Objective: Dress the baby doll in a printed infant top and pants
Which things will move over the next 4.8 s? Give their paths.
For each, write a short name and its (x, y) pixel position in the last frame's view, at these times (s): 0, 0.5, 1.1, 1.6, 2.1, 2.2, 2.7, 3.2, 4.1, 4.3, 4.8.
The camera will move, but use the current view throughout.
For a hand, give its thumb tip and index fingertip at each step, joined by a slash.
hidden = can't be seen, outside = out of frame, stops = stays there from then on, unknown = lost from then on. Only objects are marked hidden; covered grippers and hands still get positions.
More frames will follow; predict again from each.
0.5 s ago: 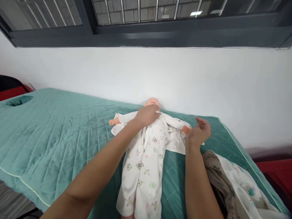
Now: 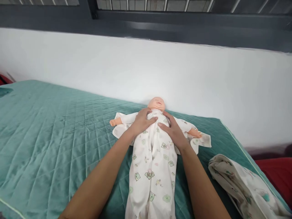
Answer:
white printed infant pants: (153, 164) (153, 169) (152, 176) (152, 175) (154, 177) (154, 177) (151, 175) (152, 177) (150, 174) (151, 170) (151, 172)
left hand: (157, 117)/(154, 112) (156, 120)/(156, 119) (153, 126)/(154, 128) (150, 129)/(148, 131) (144, 139)/(141, 139) (143, 140)/(140, 139) (142, 138)/(139, 138) (143, 137)/(138, 138) (143, 138)/(139, 135) (145, 141)/(142, 132) (146, 139)/(141, 139)
right hand: (159, 122)/(163, 113) (157, 128)/(162, 116) (160, 131)/(159, 124) (158, 132)/(159, 129) (159, 133)/(161, 134) (160, 134)/(162, 135) (160, 148)/(164, 150) (163, 148)/(175, 157) (160, 158)/(166, 152) (161, 152)/(167, 150) (162, 150)/(170, 153)

